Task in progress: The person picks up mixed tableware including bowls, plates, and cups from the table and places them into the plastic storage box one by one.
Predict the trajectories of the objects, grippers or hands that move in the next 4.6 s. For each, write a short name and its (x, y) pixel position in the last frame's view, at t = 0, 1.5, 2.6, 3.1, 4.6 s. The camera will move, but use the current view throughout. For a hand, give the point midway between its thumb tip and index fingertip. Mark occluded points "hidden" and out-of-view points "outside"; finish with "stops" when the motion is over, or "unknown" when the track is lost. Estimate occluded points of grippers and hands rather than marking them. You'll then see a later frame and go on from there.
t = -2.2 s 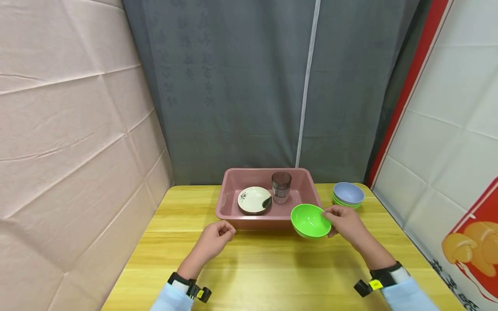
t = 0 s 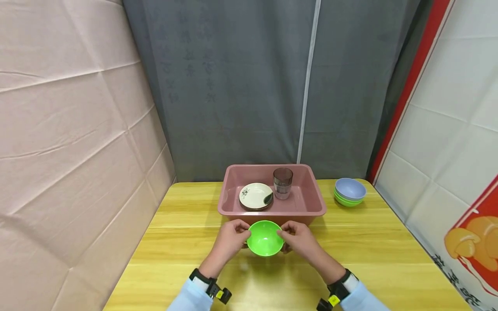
green plastic bowl: (265, 238) (258, 188) (254, 185) (256, 191) (255, 191)
left hand: (250, 235) (243, 184) (242, 187) (243, 192) (245, 184)
right hand: (278, 235) (295, 247) (299, 248) stops

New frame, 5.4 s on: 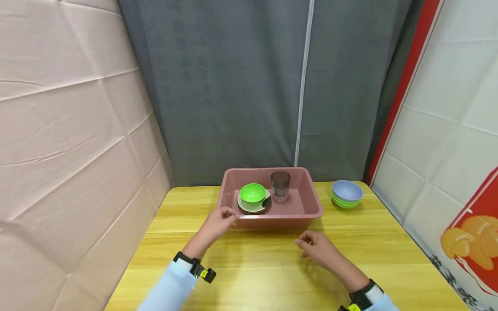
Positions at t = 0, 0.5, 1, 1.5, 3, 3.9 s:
left hand: (237, 218) (242, 239) (243, 244) (241, 245) stops
right hand: (298, 244) (301, 243) (311, 239) (342, 218) (364, 196) (362, 191)

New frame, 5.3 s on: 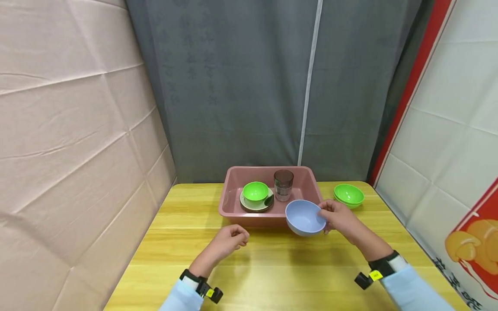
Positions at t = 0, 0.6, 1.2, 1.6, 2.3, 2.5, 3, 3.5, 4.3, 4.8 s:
light blue plastic bowl: (306, 218) (281, 235) (275, 241) (273, 240) (266, 241) (262, 236) (258, 218) (256, 193) (257, 183) (256, 187)
left hand: (248, 239) (255, 234) (259, 237) (259, 238) (251, 237) (248, 231) (243, 213) (241, 190) (245, 177) (243, 183)
right hand: (318, 214) (292, 229) (286, 234) (285, 235) (289, 236) (290, 241) (295, 246) (296, 249) (300, 251) (303, 251)

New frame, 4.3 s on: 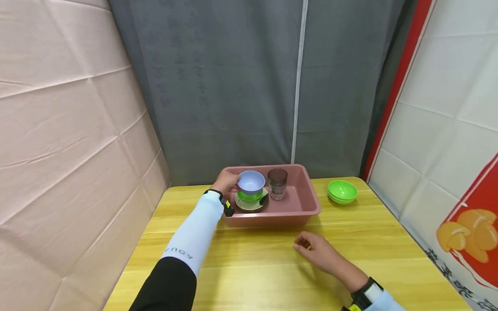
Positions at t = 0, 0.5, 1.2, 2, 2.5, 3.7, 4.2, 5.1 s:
left hand: (238, 178) (237, 183) (236, 190) (236, 191) (241, 186) (232, 229) (230, 244) (232, 247)
right hand: (295, 248) (297, 248) (298, 250) (299, 251) (300, 250) (308, 241) (312, 240) (353, 206)

